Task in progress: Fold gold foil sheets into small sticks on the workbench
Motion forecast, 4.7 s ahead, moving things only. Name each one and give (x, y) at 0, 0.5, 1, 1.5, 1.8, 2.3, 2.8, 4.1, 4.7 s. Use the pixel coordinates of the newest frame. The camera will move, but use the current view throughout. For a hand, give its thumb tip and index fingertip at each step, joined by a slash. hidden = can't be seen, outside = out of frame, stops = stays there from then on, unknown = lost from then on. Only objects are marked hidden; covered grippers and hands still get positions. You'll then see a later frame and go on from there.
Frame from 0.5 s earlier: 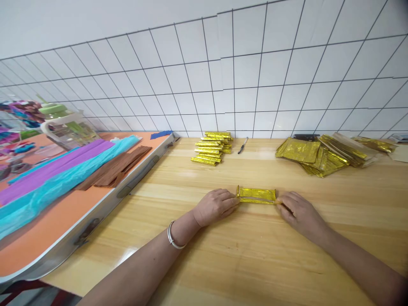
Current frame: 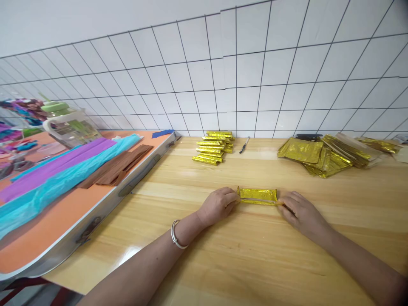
left hand: (236, 201)/(240, 203) (235, 201)/(239, 205) (236, 201)/(239, 206) (235, 204)/(238, 208) (238, 205)/(242, 209) (237, 207)/(244, 202) (238, 209)/(243, 208) (235, 194)/(238, 195) (237, 191)/(237, 192)
right hand: (281, 207)/(278, 206) (281, 207)/(279, 209) (281, 210)/(274, 208) (283, 213)/(277, 209) (283, 213)/(277, 211) (283, 213)/(277, 209) (283, 212)/(277, 210) (281, 198)/(282, 203) (278, 195)/(279, 198)

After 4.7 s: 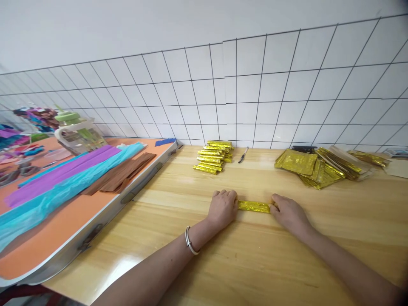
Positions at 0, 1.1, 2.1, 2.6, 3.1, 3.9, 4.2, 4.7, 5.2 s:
gold foil sheet: (254, 207) (254, 204) (253, 198) (256, 199) (255, 199) (253, 204) stops
right hand: (274, 205)/(275, 208) (274, 204)/(274, 205) (278, 205)/(273, 201) (279, 204)/(274, 201) (278, 204)/(273, 201) (271, 206)/(267, 206) (272, 205)/(269, 206) (272, 207)/(271, 200) (271, 207)/(270, 200)

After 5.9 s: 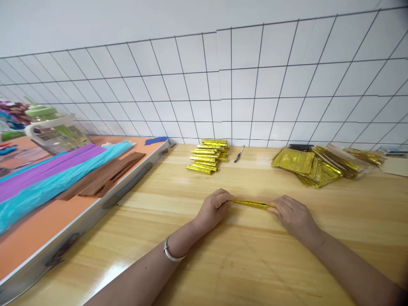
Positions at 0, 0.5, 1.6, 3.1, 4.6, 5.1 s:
gold foil sheet: (252, 204) (250, 210) (256, 215) (257, 215) (251, 214) (240, 212)
left hand: (232, 202)/(236, 200) (230, 211)/(232, 214) (244, 222)/(248, 218) (245, 217)/(250, 216) (248, 252)/(244, 215) (245, 249)/(244, 215)
right hand: (273, 210)/(271, 208) (273, 219)/(268, 220) (273, 222)/(266, 219) (271, 221)/(271, 219) (269, 250)/(262, 218) (246, 238)/(242, 209)

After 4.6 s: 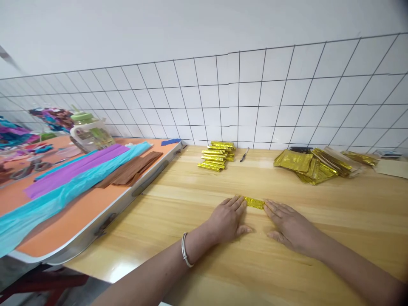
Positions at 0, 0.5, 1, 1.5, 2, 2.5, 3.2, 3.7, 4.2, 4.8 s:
gold foil sheet: (254, 202) (246, 201) (255, 203) (245, 197) (253, 201) stops
left hand: (252, 230)/(249, 203) (249, 228)/(249, 203) (243, 217)/(245, 201) (248, 221)/(249, 202) (240, 210)/(247, 198) (247, 213)/(249, 197) (232, 209)/(242, 201) (238, 203)/(242, 203) (236, 201)/(241, 199) (239, 201)/(242, 195)
right hand: (270, 231)/(264, 207) (250, 221)/(247, 199) (274, 229)/(267, 207) (252, 216)/(248, 198) (271, 222)/(262, 204) (259, 216)/(255, 199) (276, 226)/(266, 208) (273, 213)/(266, 209) (270, 213)/(267, 208) (275, 207)/(271, 207)

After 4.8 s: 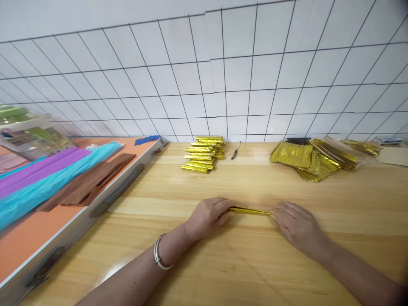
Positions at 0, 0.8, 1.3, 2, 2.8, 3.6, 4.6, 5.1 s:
gold foil sheet: (251, 211) (251, 222) (257, 224) (245, 217) (241, 221) (247, 224) (250, 222) (250, 223)
left hand: (231, 213)/(236, 205) (230, 214)/(228, 218) (240, 225)/(243, 223) (245, 246)/(252, 223) (240, 251)/(246, 223) (234, 234)/(240, 222) (235, 220)/(232, 214) (231, 222)/(229, 224)
right hand: (276, 218)/(271, 217) (274, 220)/(279, 230) (273, 220)/(276, 225) (256, 255)/(247, 221) (243, 263)/(241, 220) (266, 257)/(259, 224) (270, 223)/(270, 220) (271, 224)/(269, 221)

